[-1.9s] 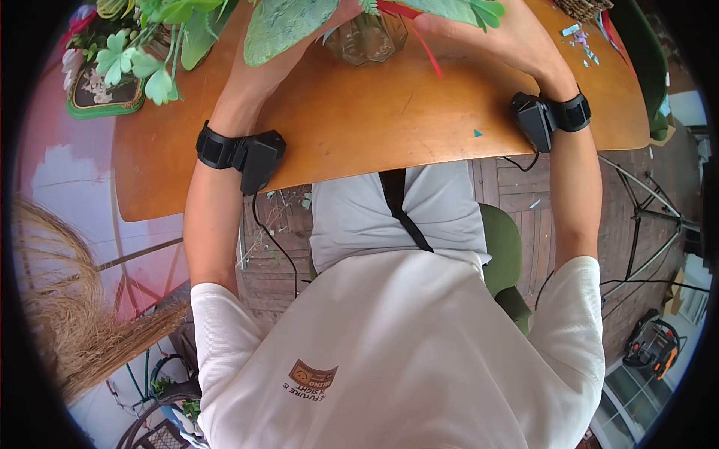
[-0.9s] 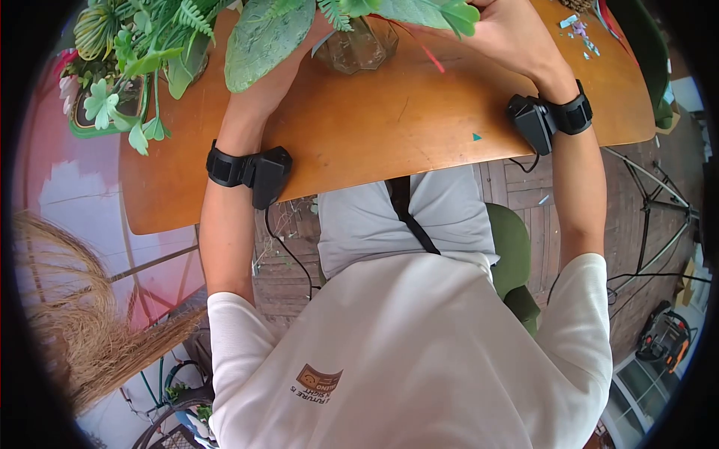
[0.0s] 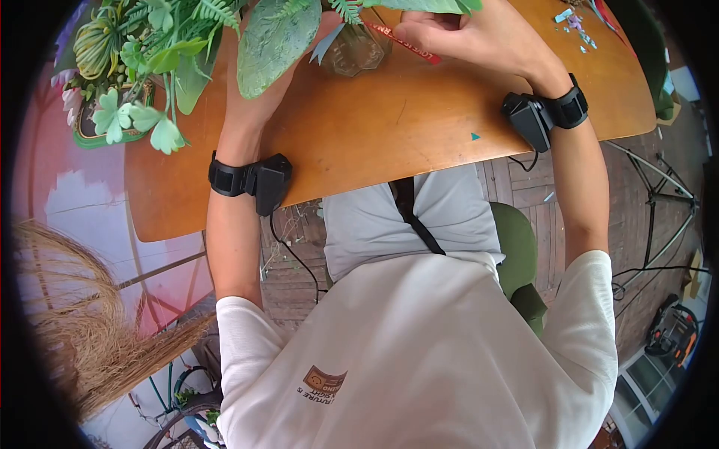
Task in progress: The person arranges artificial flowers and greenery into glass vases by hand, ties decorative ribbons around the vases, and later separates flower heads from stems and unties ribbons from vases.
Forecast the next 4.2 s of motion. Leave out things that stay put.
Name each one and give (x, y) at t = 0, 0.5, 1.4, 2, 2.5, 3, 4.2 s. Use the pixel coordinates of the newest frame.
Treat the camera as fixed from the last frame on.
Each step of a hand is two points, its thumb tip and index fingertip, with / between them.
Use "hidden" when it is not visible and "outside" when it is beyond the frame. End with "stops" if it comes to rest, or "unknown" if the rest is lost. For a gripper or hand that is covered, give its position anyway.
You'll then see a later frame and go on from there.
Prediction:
red printed ribbon bow: (391, 35) (378, 29) (372, 29) (375, 24) (372, 26) (370, 26) (361, 25)
left hand: (311, 24)/(305, 2) (274, 47)/(264, 11) (261, 41)/(282, 15) (237, 20)/(265, 17) (235, 25)/(260, 19) (235, 29)/(258, 16) (243, 30)/outside
right hand: (406, 30)/(433, 28) (390, 27)/(408, 41) (395, 20)/(401, 38) (393, 10)/(392, 41) (395, 18)/(389, 42) (398, 24)/(405, 48) (411, 12)/(407, 31)

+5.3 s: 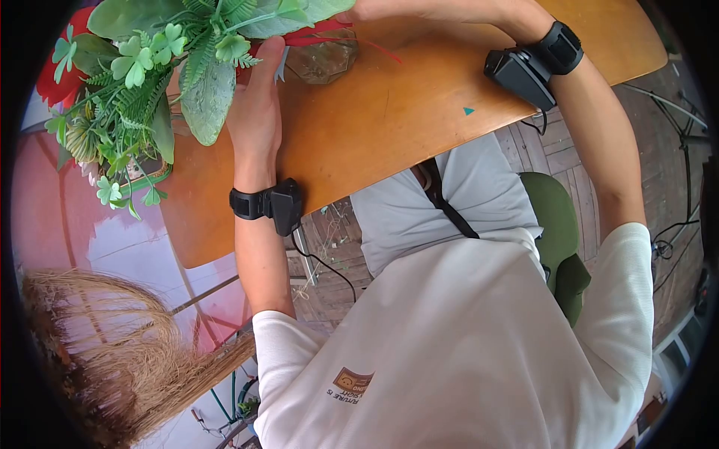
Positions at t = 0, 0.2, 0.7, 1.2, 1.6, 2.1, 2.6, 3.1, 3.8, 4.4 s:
glass vase with red rose, purple flowers and greenery: (315, 51) (315, 50) (314, 50) (316, 48) (306, 42) (288, 34) (265, 29) (261, 30) (290, 38) (281, 34)
red printed ribbon bow: (306, 37) (307, 37) (304, 37) (296, 42) (304, 34) (332, 19) (370, 24) (369, 28) (384, 29) (366, 25)
left hand: (272, 42)/(258, 20) (270, 40)/(258, 20) (272, 42)/(259, 19) (285, 51)/(264, 26) (318, 64)/(298, 38) (319, 69)/(285, 36) (310, 70)/(280, 28) (307, 80)/(268, 26) (308, 88)/(292, 56) (305, 74)/(285, 51)
right hand: (355, 10)/(357, 19) (357, 7)/(361, 15) (358, 4)/(360, 11) outside outside outside outside outside outside outside

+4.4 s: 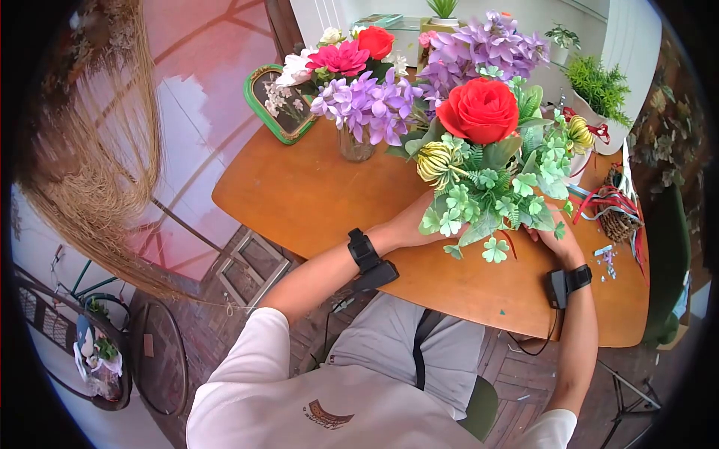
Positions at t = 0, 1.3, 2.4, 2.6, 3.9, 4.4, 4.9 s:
glass vase with red rose, purple flowers and greenery: (477, 202) (451, 199) (306, 219) (296, 215) (269, 189) (260, 184) (263, 180)
glass vase with pink dahlias and red rose: (355, 135) (355, 135) (355, 135) (355, 135) (355, 133) (352, 145) (362, 186)
red printed ribbon bow: (509, 241) (486, 234) (323, 217) (312, 215) (277, 192) (271, 178) (268, 177)
left hand: (466, 231)/(469, 210) (432, 233)/(443, 218) (308, 246)/(299, 223) (301, 238)/(290, 221) (270, 204)/(262, 179) (263, 193)/(255, 171) (264, 188)/(257, 169)
right hand: (525, 218)/(518, 212) (523, 212)/(517, 221) (521, 211)/(515, 219) (521, 211)/(515, 218) (336, 133)/(363, 110) (331, 146)/(346, 134) (342, 190)/(356, 176)

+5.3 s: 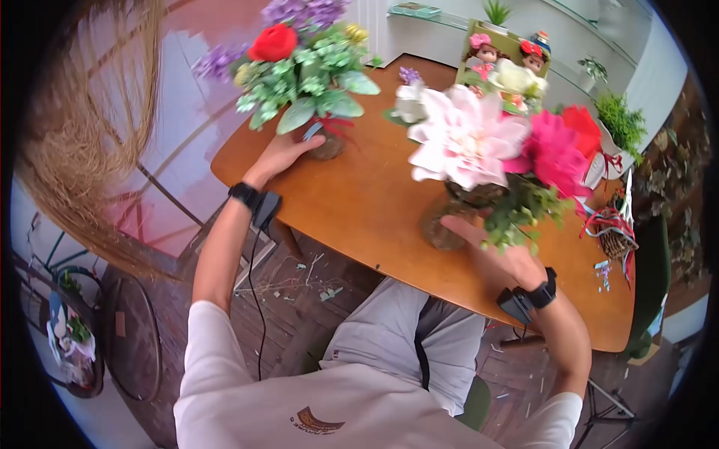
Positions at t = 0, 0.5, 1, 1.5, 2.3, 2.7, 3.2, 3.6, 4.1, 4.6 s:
glass vase with red rose, purple flowers and greenery: (321, 129) (386, 104) (401, 100) (407, 98) stops
glass vase with pink dahlias and red rose: (455, 216) (507, 233) (508, 238) (511, 238) (519, 215) (515, 222) (482, 231) (481, 223) (495, 215) (502, 214)
red printed ribbon bow: (330, 123) (393, 97) (408, 91) (413, 92) (422, 94) stops
left hand: (323, 139)/(312, 110) (388, 110)/(383, 88) (400, 105)/(402, 90) (398, 111)/(398, 88) (466, 236)/(483, 198) (490, 243)/(503, 211) (455, 244)/(468, 228) (463, 241)/(471, 226) (466, 230)/(466, 209) (486, 239)/(492, 200)
right hand: (461, 228)/(451, 221) (503, 244)/(514, 220) (508, 245)/(519, 229) (499, 261)/(514, 239) (491, 243)/(509, 210) (511, 249)/(519, 219) (512, 263)/(514, 249) (511, 260)/(519, 252) (526, 238)/(530, 213) (523, 237)/(522, 227)

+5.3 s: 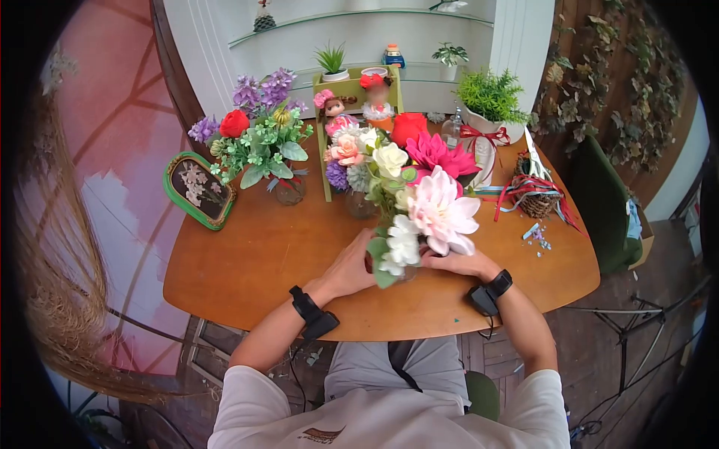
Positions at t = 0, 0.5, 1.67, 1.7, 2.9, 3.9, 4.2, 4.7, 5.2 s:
left hand: (394, 277)/(384, 245) (378, 259)/(381, 249) (385, 263)/(385, 234) (384, 263)/(385, 234) (380, 259)/(376, 239) (384, 267)/(383, 233) (383, 267)/(383, 235) (379, 264)/(374, 245) (378, 263)/(373, 245)
right hand: (421, 265)/(417, 241) (422, 275)/(419, 245) (417, 260)/(431, 253) (416, 260)/(431, 253) (416, 265)/(427, 249) (417, 262)/(436, 256) (420, 266)/(427, 242) (417, 266)/(436, 257) (416, 268)/(433, 257)

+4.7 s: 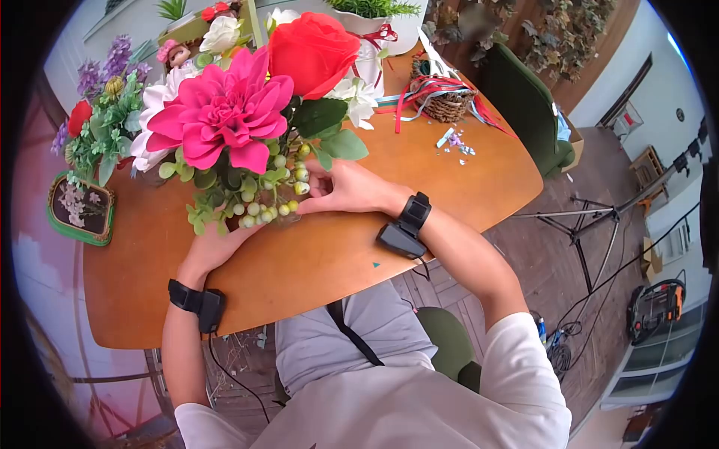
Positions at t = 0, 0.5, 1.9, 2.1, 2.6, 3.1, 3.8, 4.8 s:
red ribbon strip: hidden hidden hidden hidden (466, 87) (451, 83) (456, 23) (456, 75)
left hand: (259, 220)/(249, 198) (257, 220)/(249, 199) (257, 226)/(242, 199) (255, 221)/(245, 201) (233, 209)/(233, 196) (234, 207)/(235, 190) (234, 208)/(238, 184) (237, 205)/(240, 191)
right hand: (302, 210)/(325, 192) (302, 212)/(322, 193) (304, 213)/(312, 190) (303, 212)/(323, 197) (362, 135)/(365, 129) (457, 74)/(458, 70) (476, 22)/(472, 23) (446, 58)/(449, 56)

